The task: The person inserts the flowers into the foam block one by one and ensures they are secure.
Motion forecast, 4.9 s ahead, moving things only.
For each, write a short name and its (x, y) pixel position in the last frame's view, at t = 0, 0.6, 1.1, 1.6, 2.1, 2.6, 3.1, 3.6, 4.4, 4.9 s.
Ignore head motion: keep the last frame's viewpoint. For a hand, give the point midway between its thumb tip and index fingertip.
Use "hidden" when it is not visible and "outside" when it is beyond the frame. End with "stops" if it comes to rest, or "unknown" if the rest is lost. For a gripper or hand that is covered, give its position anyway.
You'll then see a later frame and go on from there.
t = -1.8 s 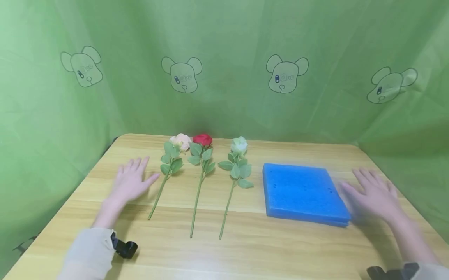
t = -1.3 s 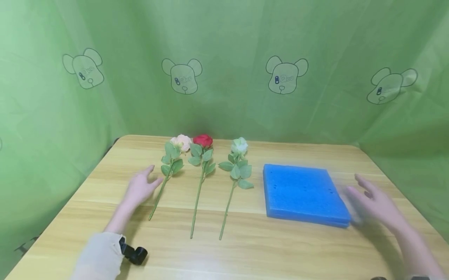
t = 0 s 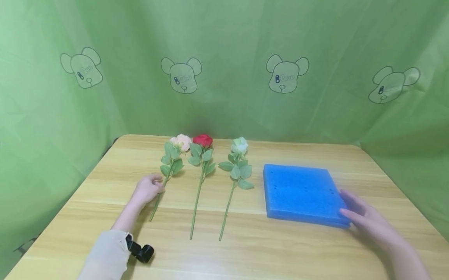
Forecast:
pale pink rose: (171, 166) (173, 166) (175, 166) (177, 154) (195, 141) (218, 129) (247, 119) (295, 102) (354, 108) (366, 123)
left hand: (175, 182) (176, 184) (180, 187) (184, 182) (202, 175) (229, 165) (258, 162) (298, 153) (344, 160) (354, 168)

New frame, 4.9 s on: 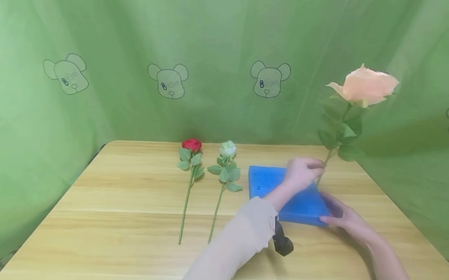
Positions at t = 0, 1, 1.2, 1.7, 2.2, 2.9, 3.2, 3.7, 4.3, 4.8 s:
pale pink rose: (343, 124) (338, 132) (337, 135) (331, 137) (335, 138) (335, 138) (331, 137) stops
left hand: (334, 167) (333, 170) (332, 172) (329, 174) (331, 175) (331, 175) (330, 173) (327, 173) (312, 166) (282, 160)

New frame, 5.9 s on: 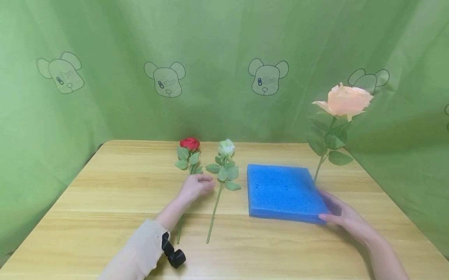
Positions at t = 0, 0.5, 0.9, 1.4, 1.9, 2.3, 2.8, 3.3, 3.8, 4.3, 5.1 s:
pale green rose: (224, 175) (224, 175) (223, 175) (225, 176) (227, 175) (228, 176) (229, 171) (226, 162) (227, 144) (237, 133) (257, 113)
left hand: (225, 180) (226, 189) (230, 197) (227, 199) (230, 198) (229, 200) (232, 199) (234, 188) (235, 179) (244, 174) (264, 162)

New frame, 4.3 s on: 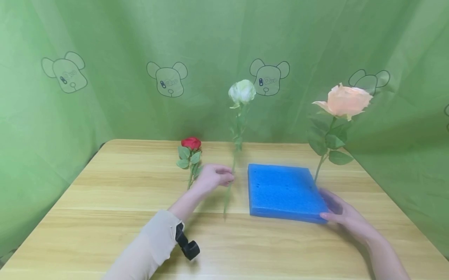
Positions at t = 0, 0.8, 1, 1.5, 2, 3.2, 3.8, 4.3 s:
pale green rose: (238, 132) (258, 113) (262, 110) (285, 104) (295, 104) (299, 119) (306, 126) (312, 129)
left hand: (245, 173) (264, 161) (270, 159) (286, 158) (297, 158) (303, 163) (304, 169) (305, 171)

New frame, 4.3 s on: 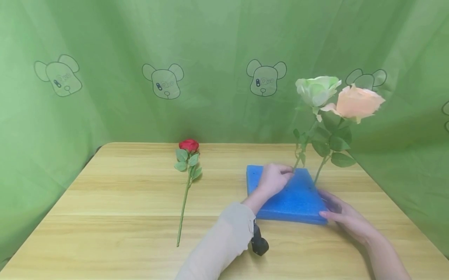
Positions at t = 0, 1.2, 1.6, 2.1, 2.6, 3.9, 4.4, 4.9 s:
left hand: (304, 172) (304, 172) (303, 171) (300, 168) (282, 161) (209, 167) (197, 178) (195, 187)

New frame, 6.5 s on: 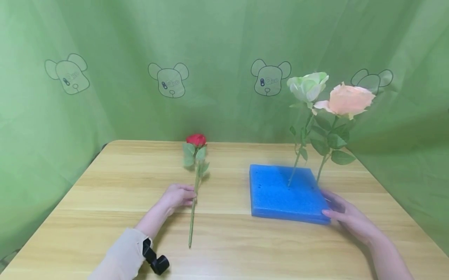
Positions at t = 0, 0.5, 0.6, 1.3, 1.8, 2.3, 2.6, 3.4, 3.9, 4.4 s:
red rose: (198, 171) (201, 161) (200, 159) (213, 146) (223, 123) (235, 114) (242, 107) (263, 105) (272, 109) (272, 114)
left hand: (208, 191) (212, 185) (212, 182) (223, 173) (235, 161) (247, 155) (254, 150) (273, 148) (277, 150) (277, 154)

